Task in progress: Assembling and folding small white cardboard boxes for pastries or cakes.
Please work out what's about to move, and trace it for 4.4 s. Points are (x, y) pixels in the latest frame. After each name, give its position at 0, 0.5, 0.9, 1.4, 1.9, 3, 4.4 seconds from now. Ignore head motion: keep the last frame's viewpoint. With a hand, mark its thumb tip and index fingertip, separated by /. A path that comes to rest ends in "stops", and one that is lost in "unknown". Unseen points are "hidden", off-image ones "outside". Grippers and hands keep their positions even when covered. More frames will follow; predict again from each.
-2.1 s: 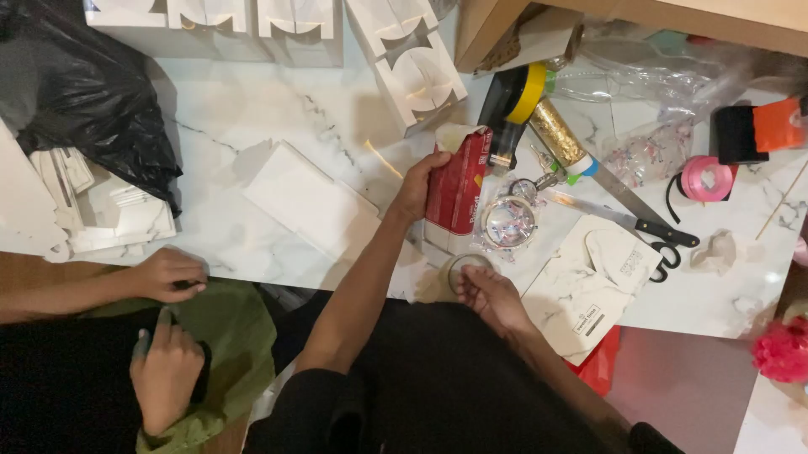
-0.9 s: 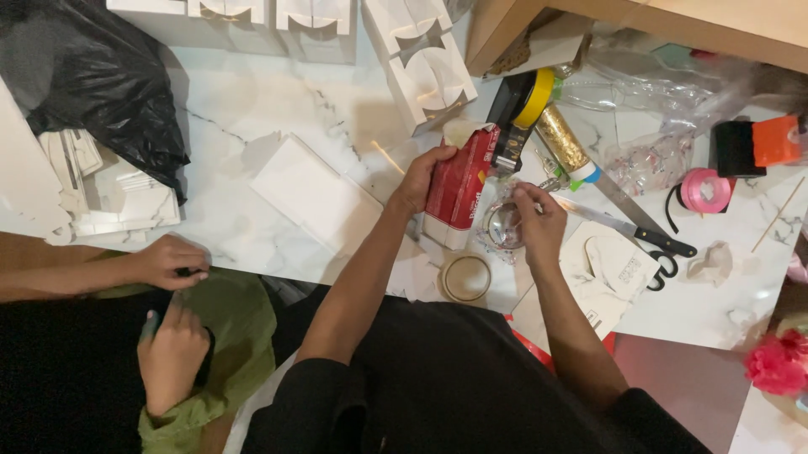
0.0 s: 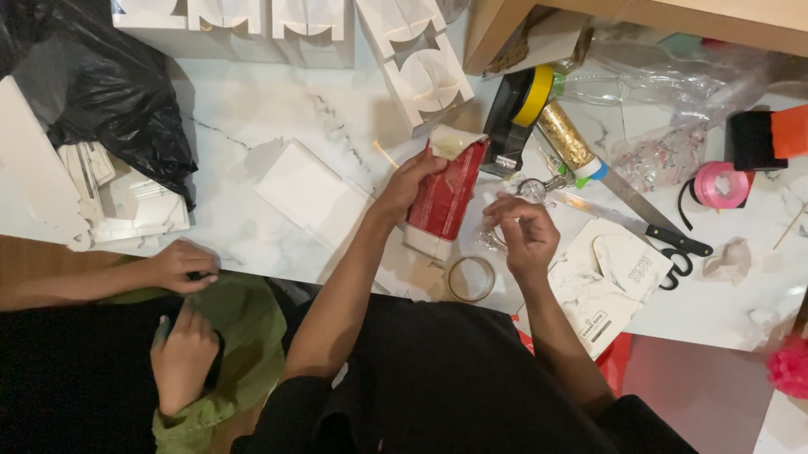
red and white packet: (444, 192) (414, 239) (408, 242) (403, 245) (385, 249) (407, 319) (402, 326)
left hand: (446, 161)/(448, 163) (434, 211)/(428, 181) (432, 222)/(417, 187) (428, 216)/(408, 189) (403, 219)/(386, 198) (442, 297)/(429, 245) (445, 291)/(450, 287)
right hand: (503, 217)/(505, 216) (459, 218)/(459, 223) (452, 219)/(455, 224) (452, 226)/(448, 228) (455, 241)/(452, 223) (426, 222)/(430, 221) (445, 283)/(433, 274)

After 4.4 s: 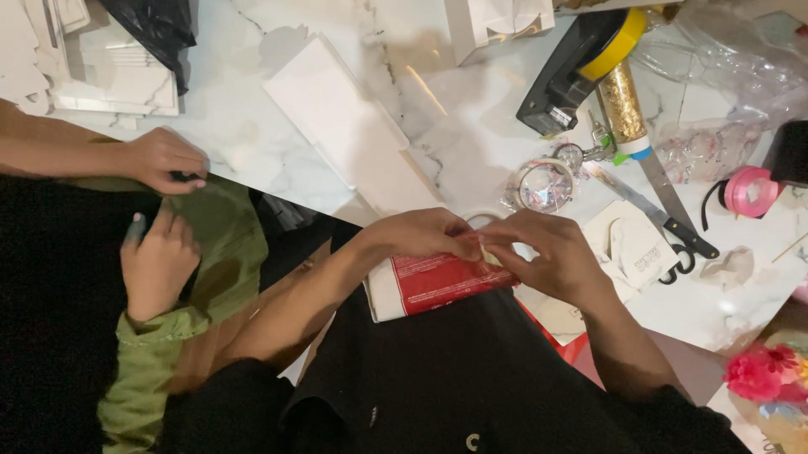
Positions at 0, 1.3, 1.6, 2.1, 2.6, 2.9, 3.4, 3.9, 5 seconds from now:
red and white packet: (437, 280) (440, 257) (449, 237) (421, 185) (92, 138) (92, 138) (92, 138) hidden hidden
white folding cardboard box with clear plastic sides: (356, 141) (356, 141) (356, 141) (356, 141) (356, 141) (356, 141) (327, 157) (315, 160) (329, 161)
left hand: (474, 252)/(471, 248) (452, 233)/(449, 198) (456, 214)/(447, 190) (428, 191)/(414, 152) (271, 146)/(219, 155) (229, 134)/(246, 136) (268, 203)/(207, 218) (317, 136)/(279, 110) (249, 191)/(187, 184)
right hand: (489, 245)/(482, 234) (495, 228)/(488, 198) (480, 226)/(476, 195) (450, 184)/(447, 144) (494, 167)/(481, 151) (442, 199)/(437, 180) (416, 201)/(414, 179) (402, 195)/(390, 176) (414, 196)/(414, 176)

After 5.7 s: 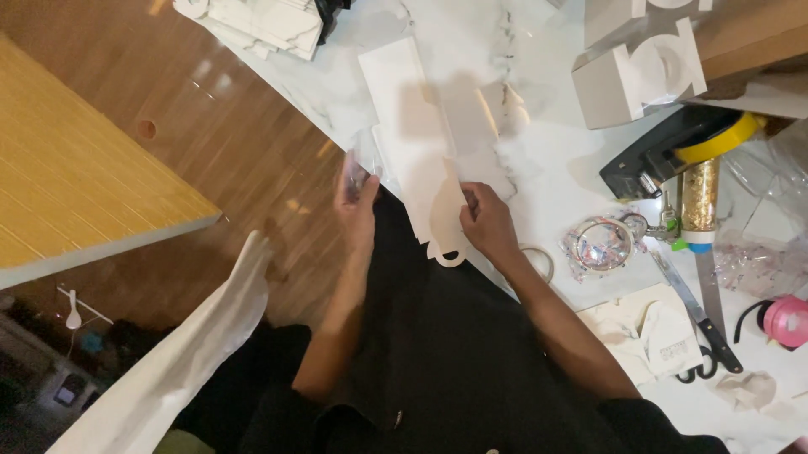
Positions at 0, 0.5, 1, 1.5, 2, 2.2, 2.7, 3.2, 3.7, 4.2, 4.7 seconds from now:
white folding cardboard box with clear plastic sides: (414, 145) (424, 133) (433, 112) (434, 136) (435, 127) (433, 125) (431, 132) (449, 147) (451, 138) (456, 143) (462, 119)
left hand: (373, 177)/(346, 155) (400, 153)/(383, 129) (438, 152)/(417, 121) (362, 142)/(357, 117) (401, 161)/(399, 144) (401, 154)/(393, 125) (393, 153)/(377, 124) (402, 232)/(407, 233) (403, 220)/(422, 200) (415, 224)/(412, 212) (416, 201)/(413, 161)
right hand: (465, 211)/(463, 181) (447, 205)/(429, 153) (443, 206)/(453, 197) (457, 197)/(448, 183) (446, 158)/(460, 134) (437, 163)/(445, 137) (429, 160)/(437, 135) (478, 211)/(478, 210) (472, 221)/(448, 201) (448, 242)/(445, 210) (445, 204)/(435, 167)

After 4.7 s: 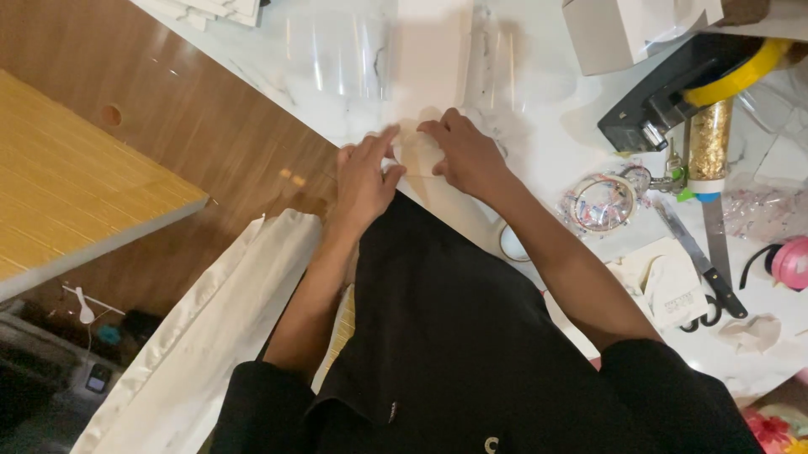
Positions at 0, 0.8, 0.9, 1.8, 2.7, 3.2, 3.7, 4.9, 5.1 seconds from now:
white folding cardboard box with clear plastic sides: (427, 73) (413, 78) (411, 77) (417, 83) (410, 102) (417, 110) (429, 116) (436, 112) (430, 89)
left hand: (404, 170)/(396, 128) (387, 54)/(389, 16) (377, 2)/outside outside (339, 40)/outside (341, 110)/(367, 35) (368, 105)/(379, 60) (388, 102)/(390, 54) (346, 100)/(331, 58)
right hand: (437, 170)/(423, 132) (426, 183)/(419, 163) (431, 182)/(421, 162) (432, 182)/(424, 162) (500, 132)/(487, 134) (469, 177)/(488, 118) (473, 180)/(498, 115) (486, 155)/(494, 112) (480, 160)/(500, 119)

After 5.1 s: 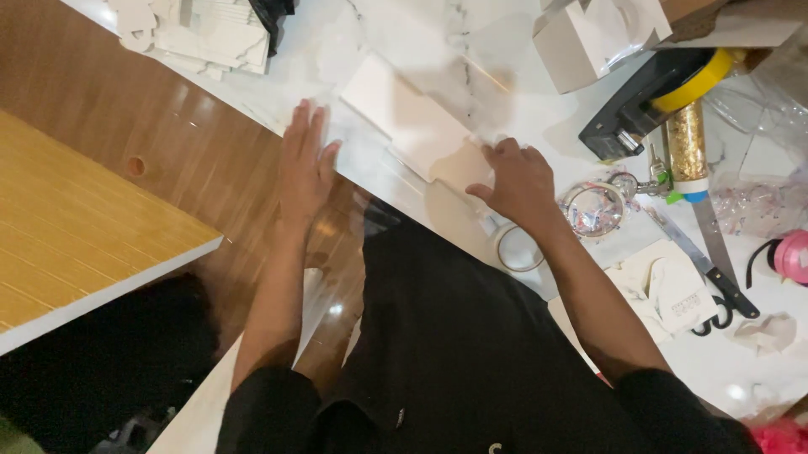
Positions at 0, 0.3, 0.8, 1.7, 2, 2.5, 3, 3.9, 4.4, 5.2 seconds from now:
white folding cardboard box with clear plastic sides: (419, 129) (424, 137) (416, 124) (435, 143) (437, 142) (429, 142) (429, 145) (423, 165) (421, 174) (427, 172)
left hand: (340, 145)/(324, 109) (307, 196)/(286, 170) (344, 80)/(322, 50) (444, 163)/(418, 126) (450, 160)/(419, 128) (410, 134)/(402, 122) (426, 146)/(411, 129) (423, 163)/(419, 162) (425, 174)/(419, 170) (444, 187)/(433, 167)
right hand: (472, 190)/(488, 150) (531, 194)/(521, 162) (488, 204)/(501, 176) (468, 152)/(482, 120) (466, 152)/(479, 120) (465, 154)/(476, 119) (462, 152)/(472, 119) (501, 142)/(519, 126) (448, 173)/(439, 148) (439, 168)/(437, 172)

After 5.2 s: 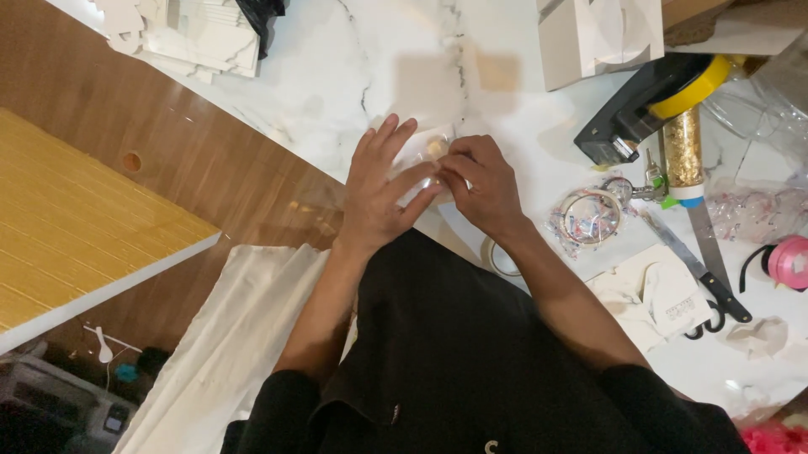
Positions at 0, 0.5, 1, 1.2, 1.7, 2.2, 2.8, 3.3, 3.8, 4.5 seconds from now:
white folding cardboard box with clear plastic sides: (427, 168) (430, 172) (432, 168) (433, 168) (436, 175) (442, 173) (447, 174) (451, 175) (451, 163) (456, 170)
left hand: (444, 183)/(432, 162) (421, 179)/(423, 163) (427, 175)/(408, 154) (407, 165)/(381, 148) (353, 173)/(328, 175) (436, 194)/(434, 159) (446, 183)/(445, 161) (451, 176)/(450, 175) (444, 164)/(443, 166) (453, 175)/(455, 176)
right hand: (439, 164)/(436, 168) (442, 176)/(440, 173) (441, 177)/(442, 170) (433, 170)/(433, 167) (449, 179)/(450, 177) (449, 172)/(448, 173) (454, 175)/(456, 172) (468, 179)/(477, 161) (488, 179)/(491, 176) (480, 176)/(501, 154)

